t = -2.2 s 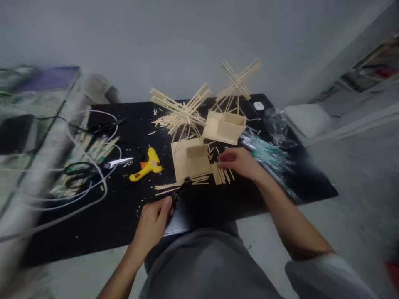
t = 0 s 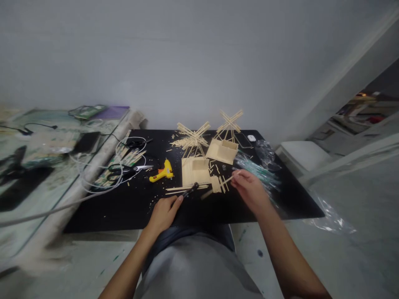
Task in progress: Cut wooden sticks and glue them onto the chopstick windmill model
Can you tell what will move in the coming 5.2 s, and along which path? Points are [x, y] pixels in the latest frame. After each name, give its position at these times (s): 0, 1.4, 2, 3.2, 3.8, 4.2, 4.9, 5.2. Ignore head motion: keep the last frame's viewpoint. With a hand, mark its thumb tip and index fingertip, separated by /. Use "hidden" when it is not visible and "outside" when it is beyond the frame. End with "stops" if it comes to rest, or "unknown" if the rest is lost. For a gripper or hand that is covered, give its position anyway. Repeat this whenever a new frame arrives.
black cutting pliers: [188, 192] [190, 195] [190, 196] [190, 195] [189, 197] [176, 190] [172, 189] [171, 188]
wooden chopstick: [227, 180] hidden hidden hidden hidden [210, 208] [202, 194] [202, 193]
left hand: [182, 196]/[176, 211] [187, 200]/[184, 203] [187, 200]/[182, 208] [187, 200]/[179, 200] [186, 202]/[179, 209] [175, 184]/[178, 206] [184, 198]/[179, 202] [185, 196]/[180, 198]
right hand: [232, 174]/[233, 176] [200, 187]/[201, 199] [199, 187]/[199, 199] [199, 185]/[201, 200] [198, 187]/[197, 198] [197, 189]/[192, 193] [223, 178]/[226, 186] [220, 182]/[223, 192]

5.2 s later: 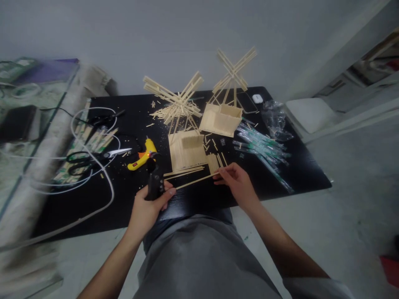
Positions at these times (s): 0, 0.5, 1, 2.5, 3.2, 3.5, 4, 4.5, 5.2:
black cutting pliers: [155, 180] [127, 173] [156, 162] [157, 185] [168, 185] [168, 185] [160, 185] [165, 195] [162, 203]
wooden chopstick: [196, 181] [173, 183] hidden [175, 174] [175, 172] [173, 171] [162, 172] [177, 187] [190, 176]
short wooden stick piece: hidden hidden [184, 178] [180, 181] [195, 176] [201, 173] [211, 169] [218, 163] [197, 206]
left hand: [175, 189]/[169, 189] [156, 177]/[152, 181] [169, 170]/[167, 169] [146, 195]/[145, 185] [150, 193]/[156, 188] [146, 192]/[154, 188] [160, 190]/[153, 190] [168, 195]/[159, 212] [168, 199]/[154, 214]
right hand: [219, 167]/[222, 175] [227, 159]/[225, 154] [184, 183]/[182, 182] [180, 186]/[178, 172] [185, 184]/[178, 172] [183, 184]/[177, 173] [209, 171]/[210, 169] [217, 162]/[216, 160] [190, 209]/[182, 187]

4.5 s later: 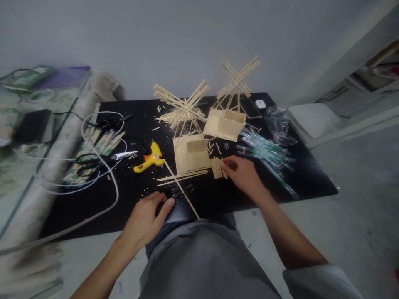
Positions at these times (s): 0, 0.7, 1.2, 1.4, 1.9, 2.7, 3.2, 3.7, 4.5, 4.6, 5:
black cutting pliers: [170, 198] [166, 205] [161, 171] [158, 169] [181, 173] [176, 181] [163, 190] [173, 188] [167, 187] [165, 185] [172, 193]
wooden chopstick: [181, 189] [195, 179] [175, 201] [177, 191] hidden hidden hidden hidden [174, 180] [177, 182] [189, 192]
short wooden stick piece: [222, 167] [202, 209] [187, 220] [202, 204] [184, 185] [185, 182] [184, 184] [187, 184] [192, 185] [203, 178] [223, 165]
left hand: [173, 197]/[164, 214] [173, 201]/[158, 216] [175, 179]/[172, 183] [170, 178]/[165, 190] [182, 178]/[180, 184] [176, 184]/[178, 180] [155, 196]/[153, 188] [162, 195]/[161, 188] [160, 191]/[157, 185] [163, 191]/[154, 188] [168, 200]/[169, 196]
right hand: [221, 166]/[220, 164] [195, 212]/[187, 189] [188, 235]/[170, 226] [197, 208]/[184, 185] [180, 188]/[181, 186] [181, 186]/[182, 187] [182, 188]/[183, 170] [188, 187]/[184, 174] [190, 190]/[192, 188] [201, 184]/[202, 180] [221, 169]/[220, 158]

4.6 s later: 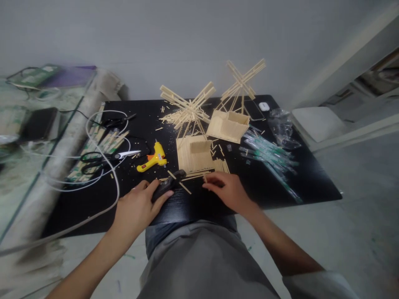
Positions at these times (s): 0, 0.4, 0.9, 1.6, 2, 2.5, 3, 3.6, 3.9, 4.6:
black cutting pliers: [167, 185] [174, 193] [179, 199] [181, 193] [182, 193] [176, 185] [176, 183] [176, 184] [174, 185] [175, 182]
wooden chopstick: [180, 183] [192, 192] [199, 201] [221, 163] [219, 158] [199, 194] stops
short wooden stick piece: [205, 179] [225, 167] hidden hidden hidden hidden hidden hidden hidden hidden
left hand: [165, 191]/[157, 187] [171, 200]/[171, 196] [178, 199]/[171, 210] [177, 194]/[169, 213] [178, 194]/[173, 211] [166, 189]/[168, 209] [166, 189]/[169, 208] [166, 190]/[170, 208] [164, 191]/[169, 209] [167, 190]/[172, 202]
right hand: [204, 185]/[204, 181] [223, 170]/[222, 160] [206, 213]/[192, 184] [219, 164]/[214, 152] [217, 162]/[215, 153] [199, 185]/[197, 181] [202, 175]/[201, 178] [203, 175]/[201, 178] [206, 170]/[204, 175] [208, 174]/[204, 175]

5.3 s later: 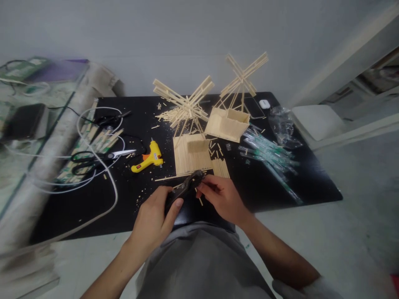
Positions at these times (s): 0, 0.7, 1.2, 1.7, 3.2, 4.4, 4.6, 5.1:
black cutting pliers: [184, 188] [185, 188] [184, 188] [183, 189] [180, 191] [158, 190] [153, 182] [145, 183]
wooden chopstick: hidden hidden hidden hidden [200, 184] [212, 211] [205, 217] [191, 210]
left hand: [178, 198]/[175, 195] [179, 197]/[177, 197] [178, 196]/[171, 207] [177, 198]/[173, 201] [175, 200]/[175, 193] [151, 184]/[167, 200] [165, 192]/[166, 194] [157, 186]/[155, 200]
right hand: [194, 183]/[198, 196] [194, 184]/[195, 192] [192, 184]/[195, 195] [191, 187]/[195, 193] [194, 184]/[194, 200] [190, 188]/[185, 183] [196, 183]/[195, 179] [208, 178]/[213, 177]

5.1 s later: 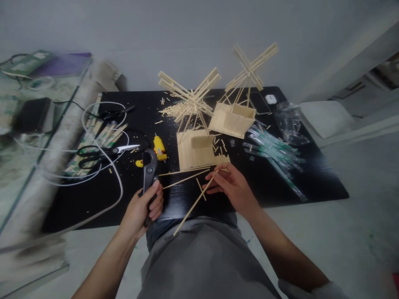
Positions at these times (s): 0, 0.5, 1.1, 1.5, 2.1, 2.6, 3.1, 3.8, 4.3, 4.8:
black cutting pliers: [150, 177] [151, 177] [136, 174] [130, 170] [149, 146] [192, 160] [190, 166] [162, 181] [178, 185] [179, 184]
wooden chopstick: [201, 189] [201, 189] [201, 189] [199, 186] [189, 191] hidden hidden hidden hidden hidden
wooden chopstick: [195, 204] [188, 191] [182, 189] [177, 207] [177, 177] [191, 178] [189, 179] [188, 173] stops
left hand: [162, 181]/[160, 195] [164, 182]/[166, 191] [161, 187]/[158, 184] [158, 182]/[153, 185] [169, 163]/[164, 166] [192, 169]/[186, 172] [190, 172]/[187, 173] [157, 187]/[156, 177] [159, 192]/[166, 178] [152, 191]/[165, 182]
right hand: [213, 173]/[217, 173] [216, 172]/[221, 177] [208, 194]/[215, 195] [197, 191]/[197, 185] [189, 189]/[188, 191] [190, 183]/[188, 184] [190, 183]/[186, 183] [190, 184]/[188, 167] [195, 184]/[189, 170] [195, 183]/[192, 173]

